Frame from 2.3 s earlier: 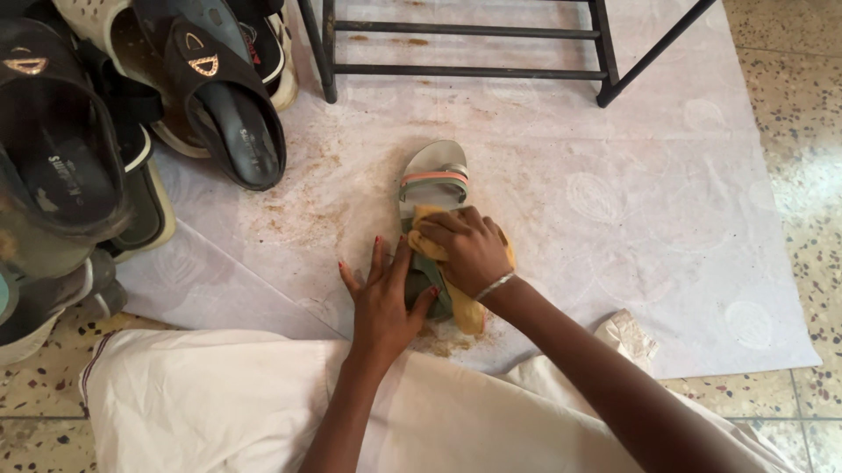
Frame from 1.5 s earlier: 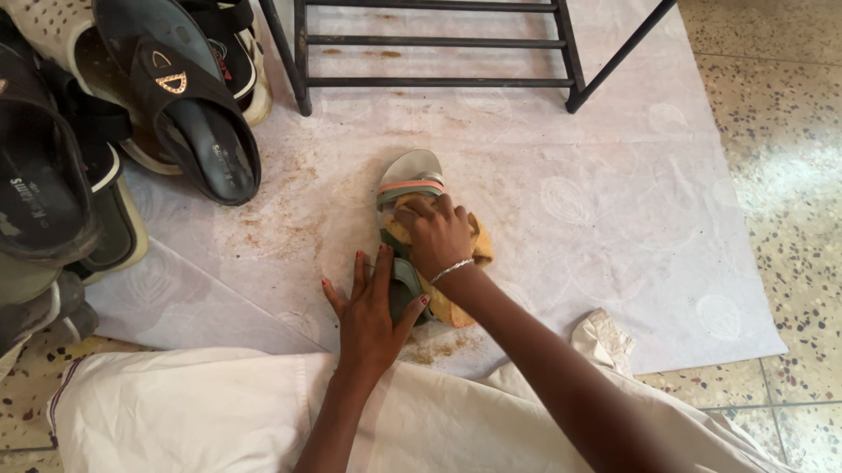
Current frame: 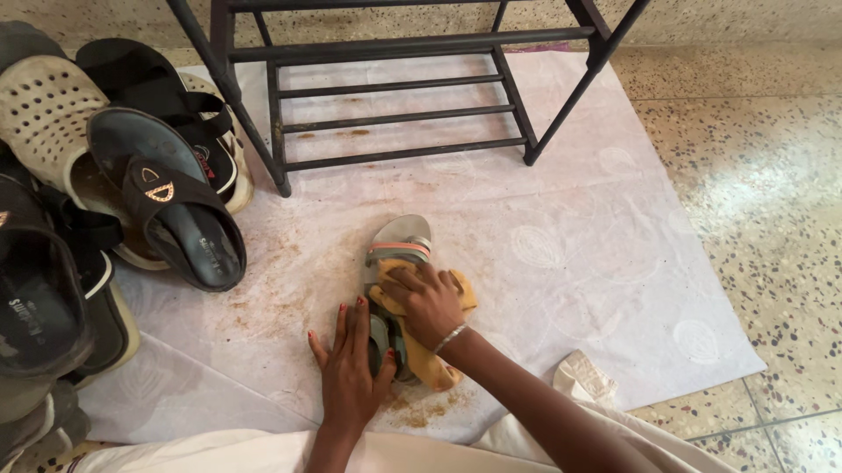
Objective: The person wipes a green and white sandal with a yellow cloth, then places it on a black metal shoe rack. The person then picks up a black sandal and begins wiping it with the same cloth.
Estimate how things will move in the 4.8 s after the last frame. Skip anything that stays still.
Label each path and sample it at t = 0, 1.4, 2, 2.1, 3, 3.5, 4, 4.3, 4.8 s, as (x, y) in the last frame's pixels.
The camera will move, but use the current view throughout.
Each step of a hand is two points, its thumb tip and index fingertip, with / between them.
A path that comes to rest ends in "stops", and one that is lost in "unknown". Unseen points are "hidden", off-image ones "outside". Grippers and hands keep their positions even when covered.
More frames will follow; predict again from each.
yellow cloth: (425, 319) (418, 314) (417, 309) (419, 308) (431, 313) (437, 314) (439, 316) (474, 308) (438, 322)
left hand: (389, 353)/(360, 303) (393, 347)/(360, 306) (393, 345)/(358, 305) (395, 345)/(357, 306) (394, 349)/(360, 303) (392, 349)/(363, 306) (393, 348)/(364, 307) (394, 351)/(366, 306) (423, 368)/(379, 313)
right hand: (409, 306)/(384, 282) (393, 303)/(368, 282) (387, 295)/(368, 263) (387, 296)/(373, 262) (399, 296)/(398, 268) (410, 313)/(401, 271) (423, 325)/(399, 304) (472, 282)/(460, 265) (410, 319)/(400, 297)

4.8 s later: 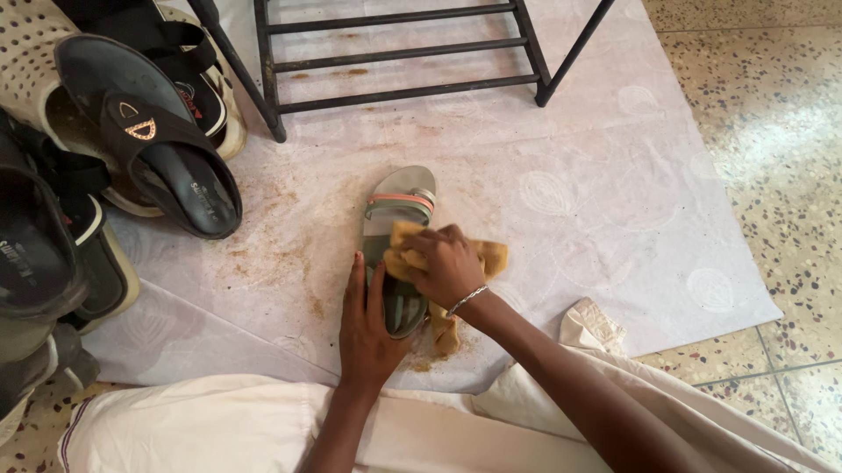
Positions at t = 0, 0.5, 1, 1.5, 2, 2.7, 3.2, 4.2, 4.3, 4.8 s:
green and white sandal: (396, 251) (395, 245) (409, 230) (415, 225) (417, 220) stops
yellow cloth: (441, 273) (445, 262) (452, 250) (454, 236) (449, 222) (449, 214) stops
left hand: (424, 318)/(379, 262) (409, 306)/(383, 264) (422, 288)/(399, 243) (437, 297)/(397, 237) (444, 286)/(397, 229) (442, 275)/(393, 223) (444, 280)/(391, 223) stops
right hand: (411, 270)/(401, 247) (414, 264)/(397, 229) (429, 240)/(413, 207) (420, 225)/(409, 205) (419, 227)/(405, 212) (410, 212)/(401, 192) (408, 207)/(400, 194) (414, 222)/(406, 201) (410, 210)/(404, 188) (406, 210)/(397, 192)

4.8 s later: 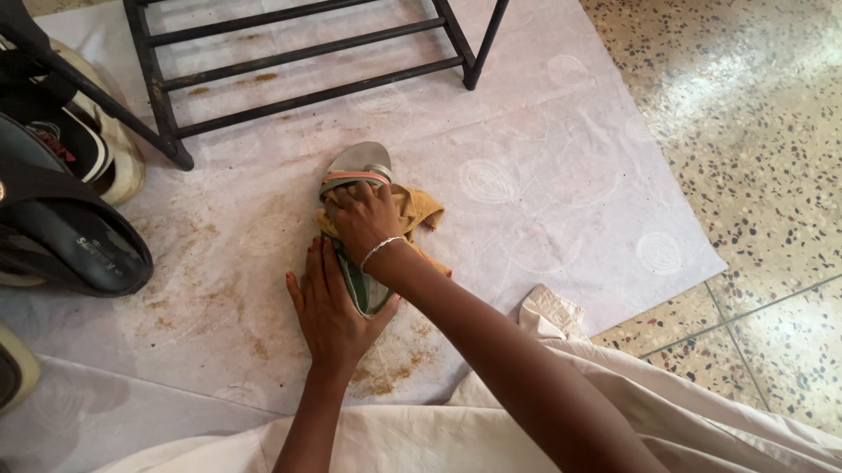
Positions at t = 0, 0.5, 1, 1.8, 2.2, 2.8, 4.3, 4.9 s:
green and white sandal: (357, 230) (356, 227) (356, 228) (357, 235) (325, 266) (328, 265) (331, 266) (334, 276)
yellow cloth: (393, 218) (396, 220) (395, 223) (394, 237) (391, 280) (369, 270) (372, 266) (381, 289)
left hand: (398, 294)/(328, 243) (396, 296)/(327, 243) (396, 297)/(326, 244) (394, 305)/(332, 251) (369, 343)/(298, 282) (375, 339)/(285, 276) (369, 341)/(290, 275) (278, 315)/(285, 293)
right hand: (344, 221)/(331, 203) (346, 224)/(337, 201) (343, 229)/(333, 205) (353, 250)/(338, 228) (364, 298)/(335, 263) (341, 303)/(309, 256) (343, 297)/(313, 273) (374, 269)/(374, 251)

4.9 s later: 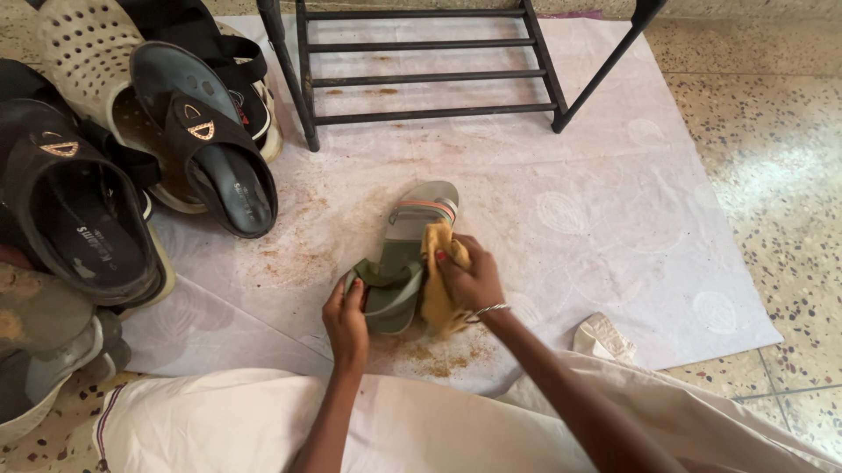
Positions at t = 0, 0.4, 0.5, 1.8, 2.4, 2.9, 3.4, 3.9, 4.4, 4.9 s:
green and white sandal: (407, 258) (394, 251) (392, 248) (393, 234) (399, 230) (391, 237) (408, 236) (418, 242) stops
yellow cloth: (443, 277) (399, 278) (404, 275) (408, 289) (408, 254) (403, 304) (445, 173) (453, 229) (450, 189) (465, 234)
left hand: (356, 279)/(362, 264) (344, 275)/(362, 266) (349, 273)/(367, 265) (371, 276)/(371, 251) (382, 275)/(369, 254) (364, 269)/(369, 245) (394, 273)/(389, 241) (408, 277)/(406, 247) (413, 280)/(410, 249) (435, 295)/(406, 251)
right hand: (442, 258)/(443, 245) (395, 287)/(409, 248) (397, 271)/(413, 238) (413, 325)/(399, 282) (406, 284)/(394, 247) (411, 338)/(385, 312) (449, 186)/(447, 149) (451, 256)/(452, 226) (454, 212)/(444, 176) (452, 254)/(449, 220)

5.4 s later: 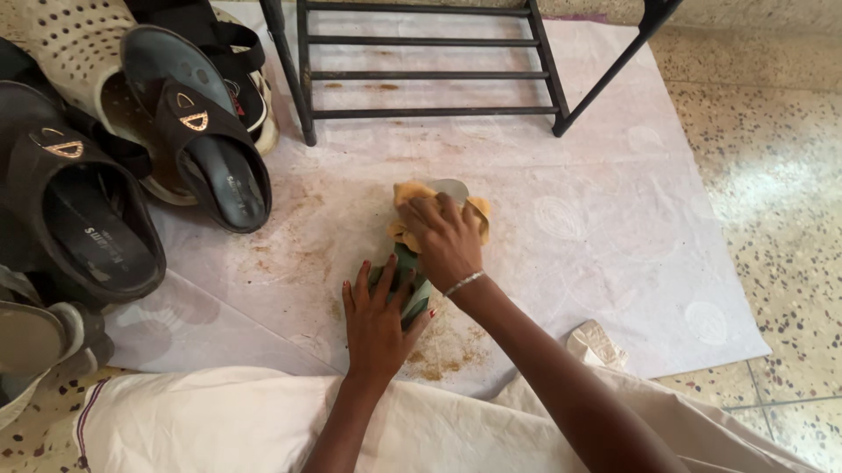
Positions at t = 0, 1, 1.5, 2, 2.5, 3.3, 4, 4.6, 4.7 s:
yellow cloth: (434, 215) (439, 224) (458, 207) (455, 268) (422, 244) (433, 245) (424, 249) (422, 246) (417, 245)
left hand: (427, 313)/(410, 275) (429, 321)/(400, 274) (427, 313)/(401, 271) (425, 317)/(388, 266) (434, 322)/(373, 263) (435, 324)/(388, 265) (428, 321)/(387, 270) (437, 324)/(364, 269) (437, 324)/(360, 269)
right hand: (424, 236)/(402, 201) (439, 237)/(423, 215) (455, 192)/(453, 182) (435, 272)/(435, 248) (407, 259)/(387, 232) (422, 258)/(412, 218) (395, 266)/(380, 245) (387, 267)/(381, 251) (385, 269)/(373, 254)

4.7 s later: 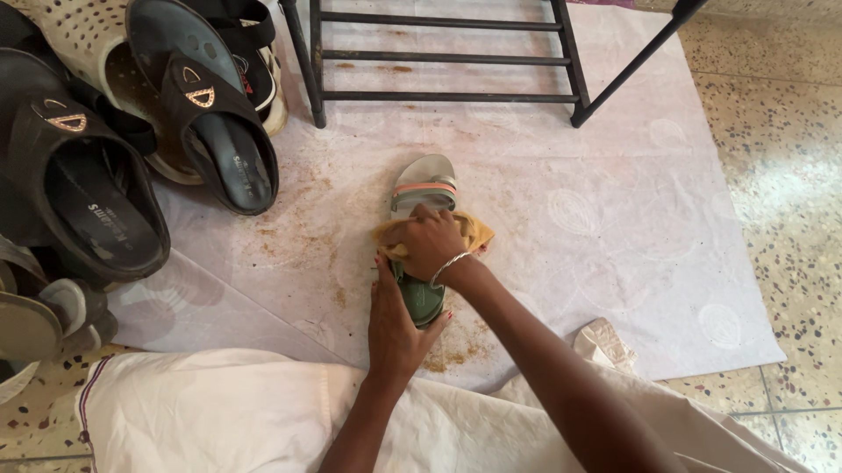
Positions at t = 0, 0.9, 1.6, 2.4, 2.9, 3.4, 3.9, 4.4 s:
green and white sandal: (421, 240) (400, 233) (403, 233) (397, 230) (398, 228) (399, 230) (397, 232) (404, 229)
yellow cloth: (433, 235) (498, 234) (512, 241) (471, 228) (456, 282) (452, 297) (426, 227) (481, 224)
left hand: (452, 316)/(377, 259) (449, 302)/(380, 250) (422, 288)/(385, 239) (404, 247)/(387, 266) (399, 243)/(381, 265) (401, 246)/(384, 263) (434, 282)/(408, 275) (438, 290)/(412, 274)
right hand: (400, 259)/(388, 244) (485, 235)/(470, 216) (504, 245)/(490, 223) (487, 253)/(464, 213) (435, 289)/(414, 260) (436, 323)/(423, 314) (418, 243)/(398, 230) (446, 250)/(433, 237)

